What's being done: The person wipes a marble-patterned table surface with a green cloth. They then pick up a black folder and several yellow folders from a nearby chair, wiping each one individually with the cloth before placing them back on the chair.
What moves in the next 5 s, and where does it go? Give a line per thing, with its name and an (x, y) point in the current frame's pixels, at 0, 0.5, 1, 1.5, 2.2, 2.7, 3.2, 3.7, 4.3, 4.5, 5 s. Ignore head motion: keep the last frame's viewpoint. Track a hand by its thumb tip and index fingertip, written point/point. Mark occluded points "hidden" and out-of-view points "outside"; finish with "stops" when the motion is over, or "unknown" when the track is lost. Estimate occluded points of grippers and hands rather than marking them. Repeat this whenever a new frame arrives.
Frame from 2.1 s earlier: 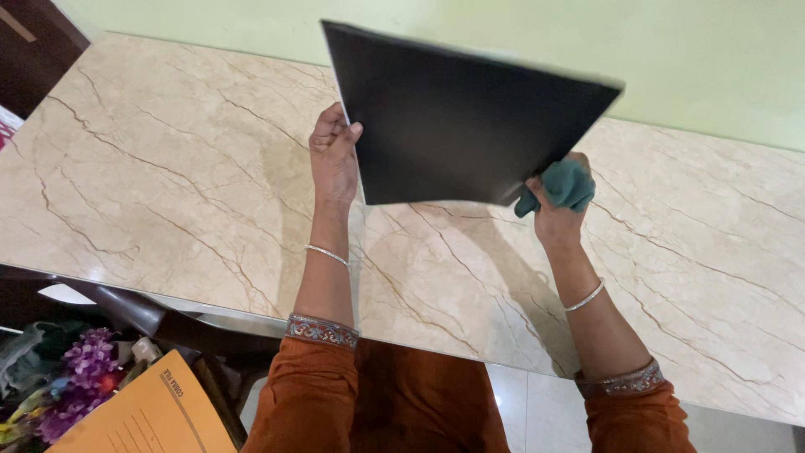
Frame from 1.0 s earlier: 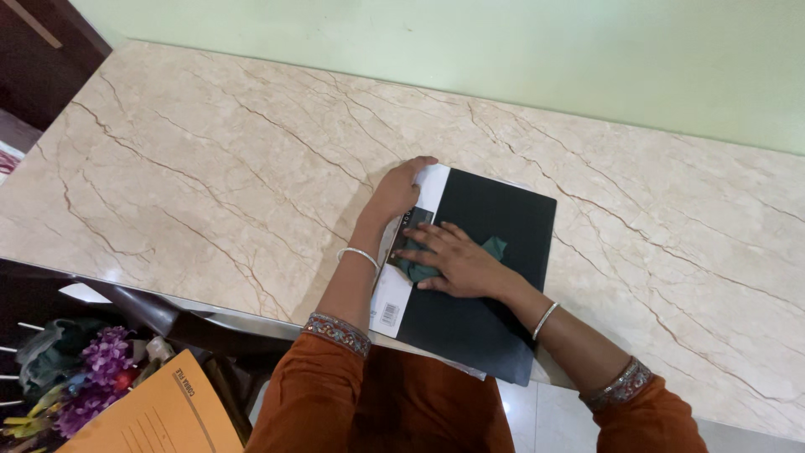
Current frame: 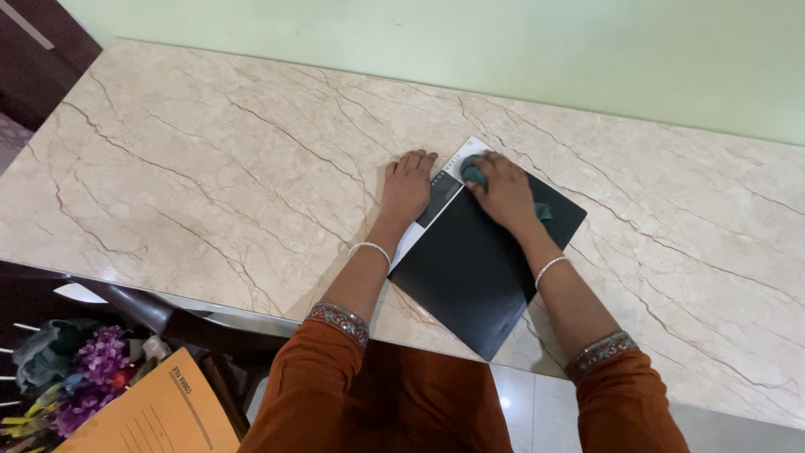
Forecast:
black folder with white spine: (484, 243) (483, 243) (481, 241) (482, 245) (475, 251) (482, 249) (478, 251) (479, 257) (484, 250) (497, 257) (490, 301)
green cloth: (482, 175) (468, 165) (512, 214) (420, 293) (407, 275) (435, 325) (501, 191) (449, 220) (548, 260) (563, 257) (489, 280)
left hand: (426, 176)/(434, 154) (443, 184)/(443, 167) (444, 184)/(448, 168) (444, 184)/(450, 171) (432, 187)/(446, 175) (432, 187)/(446, 177) (427, 190)/(445, 178) (426, 188)/(443, 166) (444, 198)/(440, 176) (463, 228)/(438, 186) (458, 313)/(434, 272)
right hand: (469, 187)/(477, 161) (458, 177)/(464, 151) (497, 226)/(513, 196) (406, 309)/(410, 271) (372, 284)/(381, 238) (432, 351)/(426, 314) (487, 203)/(504, 177) (433, 241)/(444, 210) (536, 276)/(553, 252) (559, 279)/(578, 263) (507, 299)/(512, 278)

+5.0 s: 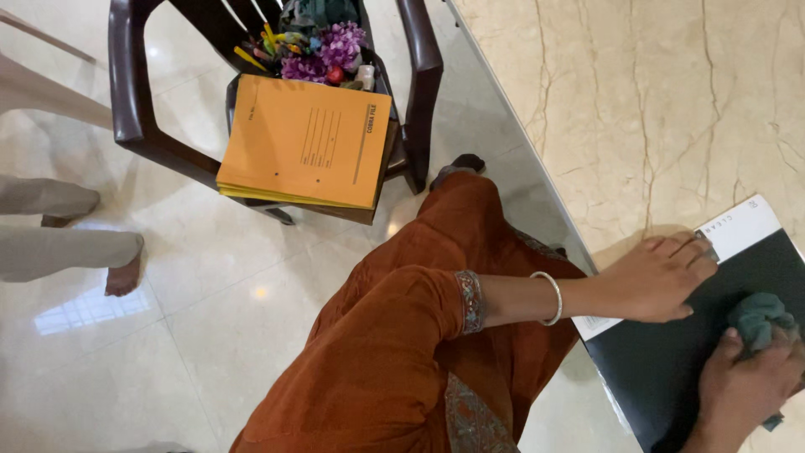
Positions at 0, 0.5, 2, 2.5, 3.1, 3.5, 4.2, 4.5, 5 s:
black folder with white spine: (723, 333) (648, 297) (330, 126) (407, 123) (414, 166) (344, 101) outside outside outside
green cloth: (762, 323) (678, 283) (733, 267) (738, 281) stops
left hand: (687, 309)/(715, 258) (590, 280)/(604, 228) (327, 169)/(323, 155) (382, 199)/(386, 182) (416, 211)/(420, 205) (347, 135)/(303, 111) unknown
right hand: (730, 347)/(770, 342) (648, 305)/(683, 294) (696, 295)/(723, 283) (654, 269)/(692, 253) (501, 278)/(509, 232) (471, 154)/(456, 130) (376, 13)/outside (413, 79)/(409, 32) (415, 77)/(409, 31)

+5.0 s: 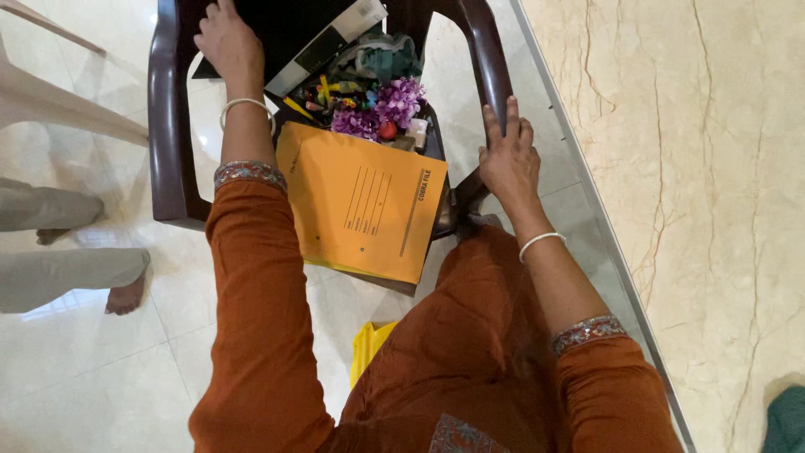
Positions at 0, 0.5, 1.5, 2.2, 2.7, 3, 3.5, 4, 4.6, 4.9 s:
black folder with white spine: (287, 31) (439, 49) stops
green cloth: (787, 422) (787, 422) (787, 422) (787, 422) (787, 422) (787, 422) (787, 422) outside outside (785, 398)
orange Cobra file folder: (361, 201) (361, 201) (376, 191) (393, 241) (433, 262) (615, 301) outside outside outside outside
left hand: (231, 27)/(225, 4) (331, 100)/(326, 74) (407, 258)/(418, 235) (437, 305)/(445, 290) (369, 299)/(326, 272) (492, 306)/(468, 267) (734, 304)/(791, 289) (803, 300)/outside outside outside
right hand: (484, 152)/(490, 107) (487, 151)/(493, 106) (440, 260)/(443, 243) (447, 261)/(442, 246) (481, 321)/(477, 299) (567, 418)/(568, 393) outside outside outside (772, 436)/outside

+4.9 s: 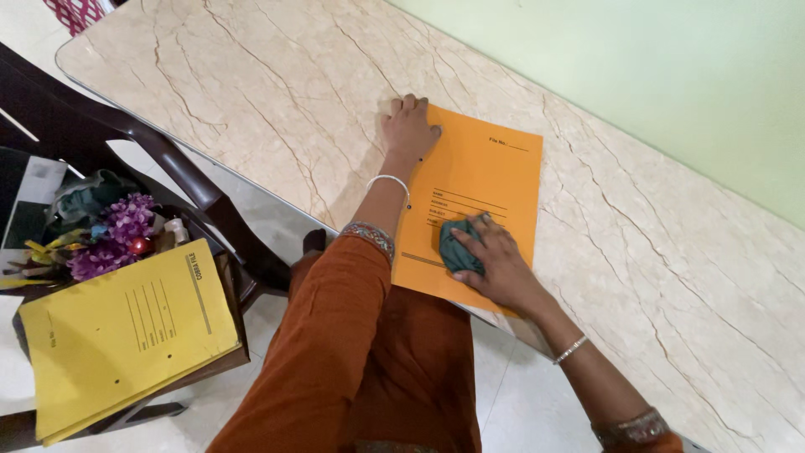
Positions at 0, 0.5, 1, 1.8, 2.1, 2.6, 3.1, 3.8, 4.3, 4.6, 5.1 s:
green cloth: (462, 245) (444, 177) (447, 130) (528, 135) (506, 158) (511, 174) (573, 180) (566, 185) (589, 168) (589, 166) (470, 191)
orange Cobra file folder: (469, 205) (466, 218) (465, 222) (523, 232) (524, 234) (526, 242) (527, 245) (532, 249) (543, 229) (543, 227) (538, 212)
left hand: (438, 131)/(423, 99) (423, 114)/(427, 96) (424, 109)/(429, 99) (488, 140)/(498, 125) (494, 132)/(499, 117) (496, 130)/(504, 120) (496, 131)/(506, 120) (499, 132)/(511, 121) (520, 136)/(520, 96) (527, 141)/(528, 124) (502, 125)/(507, 106)
right hand: (457, 275)/(456, 228) (445, 191)/(444, 161) (442, 140)/(456, 114) (533, 147)/(536, 125) (513, 180)/(519, 152) (513, 195)/(531, 168) (570, 191)/(597, 175) (568, 200)/(591, 182) (590, 179)/(613, 163) (590, 177)/(614, 163) (477, 212)/(495, 179)

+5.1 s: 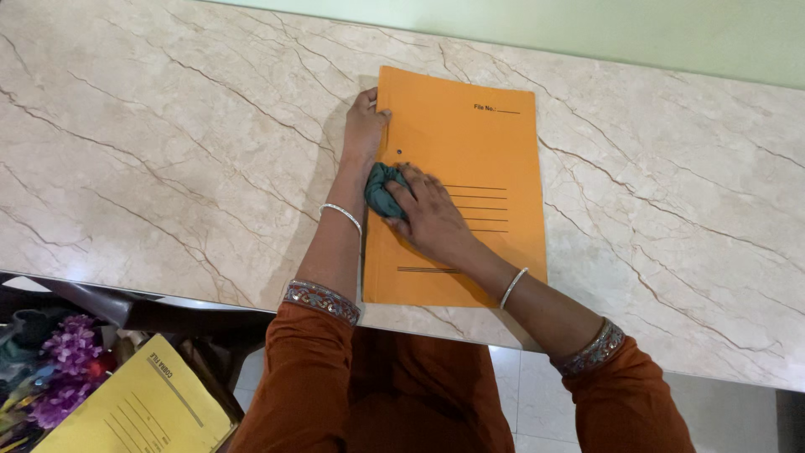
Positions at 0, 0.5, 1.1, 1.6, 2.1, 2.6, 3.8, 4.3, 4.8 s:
green cloth: (386, 190) (464, 133) (427, 153) (393, 184) (455, 138) (378, 199) (388, 193) (441, 156) (420, 169)
orange Cobra file folder: (455, 189) (440, 172) (442, 167) (438, 171) (433, 151) (436, 158) (429, 148) stops
left hand: (389, 112)/(386, 90) (357, 105)/(353, 86) (354, 105)/(348, 84) (349, 108)/(340, 82) (335, 102)/(325, 79) (353, 110)/(342, 79) (337, 107)/(332, 83) stops
right hand: (390, 219)/(393, 180) (458, 157)/(473, 127) (428, 179)/(437, 144) (394, 214)/(402, 177) (448, 162)/(465, 133) (385, 228)/(388, 189) (395, 223)/(397, 185) (435, 183)/(451, 151) (423, 195)/(430, 160)

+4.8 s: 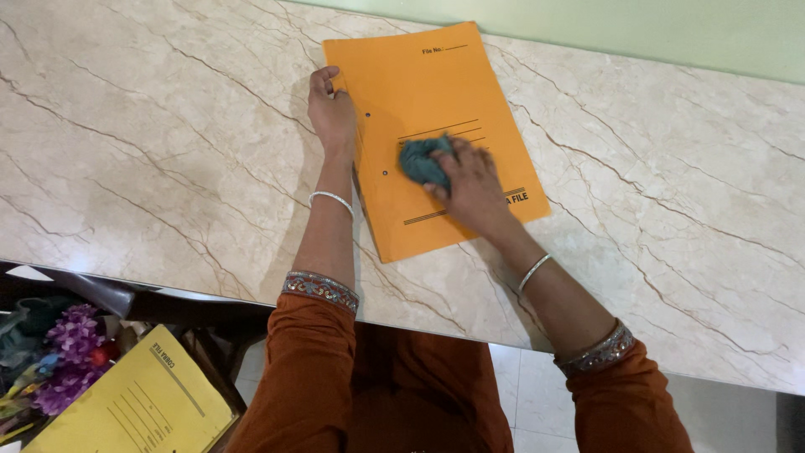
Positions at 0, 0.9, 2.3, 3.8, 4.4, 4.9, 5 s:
green cloth: (425, 161) (461, 128) (604, 106) (440, 150) (472, 128) stops
orange Cobra file folder: (433, 138) (425, 138) (479, 140) (480, 152) (507, 159) stops
left hand: (340, 95)/(334, 73) (435, 110)/(447, 107) (389, 125)/(382, 89) (398, 113)/(389, 98) (416, 124)/(411, 122) (405, 119)/(405, 100) (410, 120)/(412, 102)
right hand: (427, 188)/(435, 153) (450, 149)/(467, 122) (595, 113)/(605, 96) (452, 181)/(441, 150) (477, 155)/(479, 125) (470, 156)/(469, 126) (471, 156)/(470, 125)

